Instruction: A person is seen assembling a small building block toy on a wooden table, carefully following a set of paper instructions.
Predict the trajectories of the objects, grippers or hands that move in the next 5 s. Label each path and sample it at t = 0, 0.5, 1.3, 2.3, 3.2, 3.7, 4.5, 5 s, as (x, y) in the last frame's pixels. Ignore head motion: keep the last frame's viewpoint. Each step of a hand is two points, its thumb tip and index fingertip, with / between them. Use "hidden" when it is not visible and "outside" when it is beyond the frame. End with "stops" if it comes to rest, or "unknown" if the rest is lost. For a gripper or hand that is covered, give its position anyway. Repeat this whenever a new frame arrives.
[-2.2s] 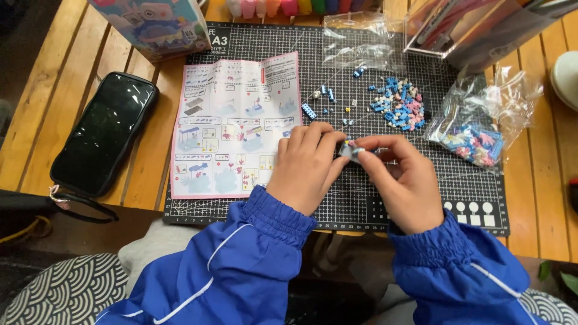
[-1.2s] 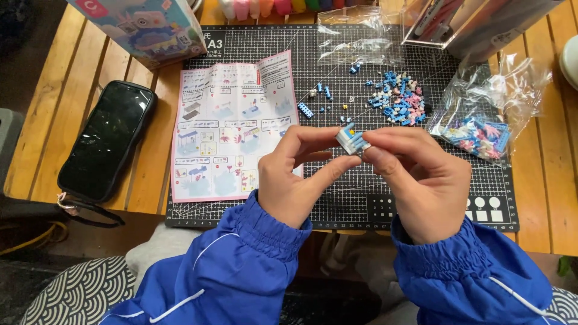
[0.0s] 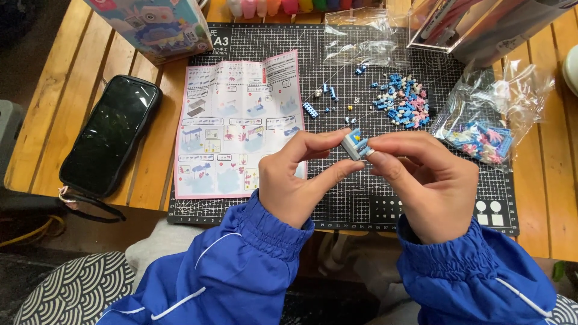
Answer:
small gray and blue block model: (357, 144) (357, 149) (372, 167) (365, 151) (358, 153) stops
pink-bordered instruction sheet: (238, 127) (238, 127) (238, 127) (238, 127) (236, 137) (250, 118) (275, 110) (216, 126)
left hand: (358, 167)/(342, 140) (359, 172)/(342, 148) (358, 170)/(355, 146) (208, 163)/(167, 128) (209, 178)/(167, 137) (192, 167)/(168, 131) (185, 174)/(199, 144) (150, 182)/(158, 152)
right hand: (374, 155)/(374, 146) (371, 160)/(371, 152) (383, 157)/(377, 135) (371, 168)/(371, 134) (289, 183)/(300, 138) (322, 159)/(335, 115) (347, 157)/(342, 119) (403, 122)/(413, 96)

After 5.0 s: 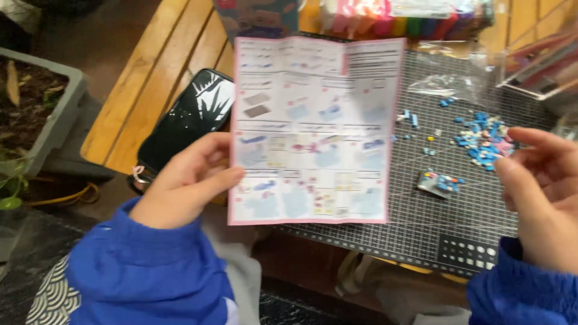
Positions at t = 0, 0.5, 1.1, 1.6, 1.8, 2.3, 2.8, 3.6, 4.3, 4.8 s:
pink-bordered instruction sheet: (313, 131) (301, 140) (369, 120) (368, 126) (315, 122) (297, 129) (320, 126) stops
small white brick: (401, 117) (401, 117) (401, 117) (401, 117) (401, 117) (401, 117) (401, 117) (437, 137) (447, 185) (382, 152)
small white printed tile: (438, 133) (438, 133) (438, 133) (438, 133) (438, 133) (438, 133) (437, 131) (454, 129) (456, 177) (485, 153)
left hand: (241, 173)/(247, 145) (243, 168)/(248, 147) (269, 175)/(274, 142) (268, 181)/(277, 146) (244, 165)/(244, 131) (248, 151)/(240, 114) (397, 131)/(402, 98) (437, 136)/(434, 137) (444, 185)/(435, 180) (433, 175)/(426, 172)
right hand: (501, 159)/(515, 134) (461, 140)/(454, 134) (428, 153)/(461, 117) (435, 154)/(452, 124) (468, 125)/(476, 105) (440, 126)/(446, 119) (443, 128)/(447, 128) (453, 129)/(452, 132) (452, 193)/(448, 191) (434, 184)/(436, 184)

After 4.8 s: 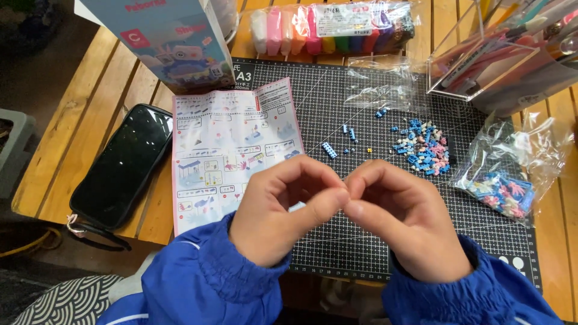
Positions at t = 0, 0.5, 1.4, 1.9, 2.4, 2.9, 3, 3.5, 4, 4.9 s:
small white brick: (301, 174) (265, 154) (325, 183) (330, 196) (339, 199) (338, 204) (340, 205) (345, 192) (341, 200) (349, 215)
small white printed tile: (388, 167) (415, 143) (374, 171) (371, 176) (360, 184) (356, 207) (356, 209) (374, 204) (398, 226) (432, 211)
left hand: (344, 195)/(339, 192) (269, 155)/(279, 142) (321, 190)/(330, 174) (326, 207)/(333, 184) (337, 209)/(336, 182) (328, 203)/(346, 195) (331, 202)/(350, 194) (343, 203)/(339, 179) (336, 217)/(329, 189) (338, 222)/(324, 188)
right hand: (347, 203)/(352, 202) (418, 148)/(418, 151) (372, 175)/(377, 177) (372, 179)/(376, 181) (362, 188)/(365, 188) (362, 210)/(361, 207) (360, 210)/(362, 209) (376, 207)/(380, 203) (403, 231)/(406, 217) (437, 217)/(434, 211)

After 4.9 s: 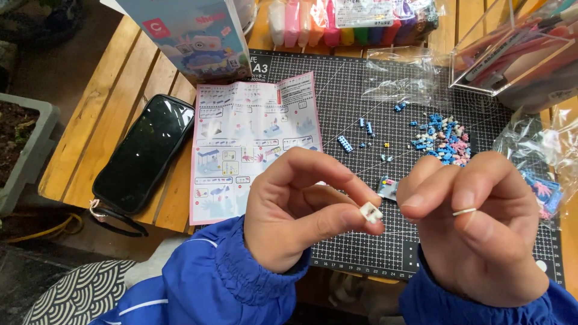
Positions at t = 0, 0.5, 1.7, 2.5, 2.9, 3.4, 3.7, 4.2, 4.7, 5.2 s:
small white brick: (371, 212) (362, 205) (363, 180) (364, 182) (363, 183) (355, 169) (355, 169) (359, 174) (355, 169) (361, 173)
small white printed tile: (464, 211) (436, 219) (365, 178) (366, 178) (364, 179) (355, 165) (355, 167) (359, 171) (355, 166) (361, 173)
left hand: (361, 219)/(346, 184) (349, 200)/(333, 179) (353, 184)/(363, 171) (359, 187)/(360, 164) (356, 188)/(360, 163) (346, 173)/(339, 158) (348, 174)/(340, 164) (352, 180)/(347, 171) (342, 170)/(330, 160) (355, 181)/(359, 164)
right hand: (467, 218)/(464, 211) (439, 222)/(436, 215) (372, 181)/(375, 183) (370, 185)/(369, 181) (367, 183)/(368, 182) (357, 171)/(359, 164) (357, 171)/(359, 165) (361, 176)/(359, 170) (358, 176)/(356, 166) (370, 171)/(363, 173)

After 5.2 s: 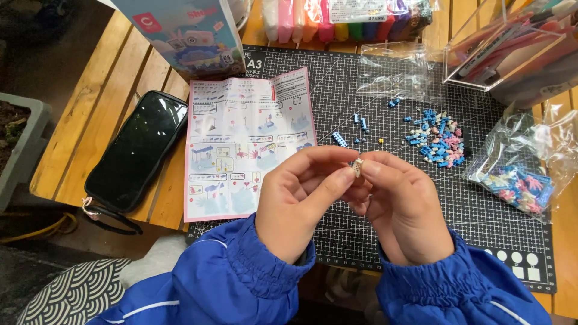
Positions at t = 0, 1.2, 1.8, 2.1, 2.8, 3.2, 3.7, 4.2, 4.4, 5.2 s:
small white brick: (356, 167) (346, 164) (352, 161) (349, 164) (349, 170) hidden hidden hidden hidden (422, 186)
small white printed tile: (356, 167) (346, 163) (352, 161) (349, 164) (349, 170) hidden hidden hidden hidden (422, 184)
left hand: (350, 174)/(354, 158) (339, 172)/(342, 162) (346, 177)/(348, 149) (349, 177)/(348, 154) (351, 185)/(343, 160) (345, 183)/(354, 165) (347, 185)/(356, 171) (344, 187)/(346, 167) (349, 194)/(355, 169) (361, 217)/(354, 163)
right hand: (365, 165)/(358, 167) (354, 169)/(346, 168) (363, 161)/(352, 160) (360, 166)/(354, 177) (370, 174)/(341, 171) (358, 181)/(341, 178) (363, 186)/(349, 183) (364, 175)/(353, 188) (371, 180)/(358, 184) (421, 192)/(411, 183)

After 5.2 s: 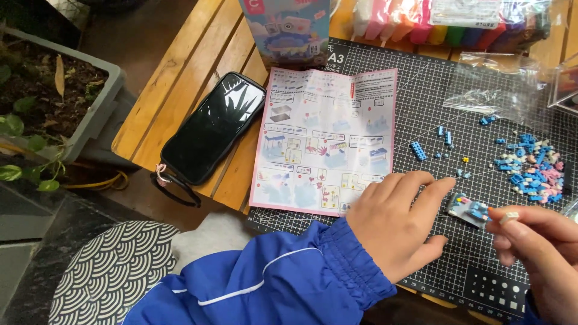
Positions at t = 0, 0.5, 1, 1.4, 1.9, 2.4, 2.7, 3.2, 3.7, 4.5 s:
small gray and blue block model: (469, 211) (469, 211) (469, 211) (473, 205) (472, 209) (472, 209) (470, 217) (482, 211) (478, 204) (417, 151)
small white brick: (509, 218) (513, 220) (497, 219) (493, 219) (495, 218) (494, 212) (498, 210) hidden hidden hidden
small white printed tile: (510, 216) (514, 218) (497, 219) (493, 219) (495, 218) (494, 212) (498, 210) hidden hidden hidden
left hand: (441, 238)/(448, 180) (442, 237)/(455, 184) (443, 226)/(460, 188) (447, 224)/(471, 181) (451, 226)/(470, 184) (451, 224)/(454, 191) (451, 226)/(446, 206) (475, 230)/(462, 205) (469, 212)/(469, 196) (414, 179)/(409, 136)
right hand: (508, 224)/(494, 212) (511, 224)/(497, 210) (506, 228)/(500, 214) (504, 236)/(505, 215) (504, 227)/(499, 214) (505, 223)/(503, 202) (505, 217)/(503, 198) (506, 219)/(510, 199) (501, 217)/(506, 204) (487, 171)/(487, 169)

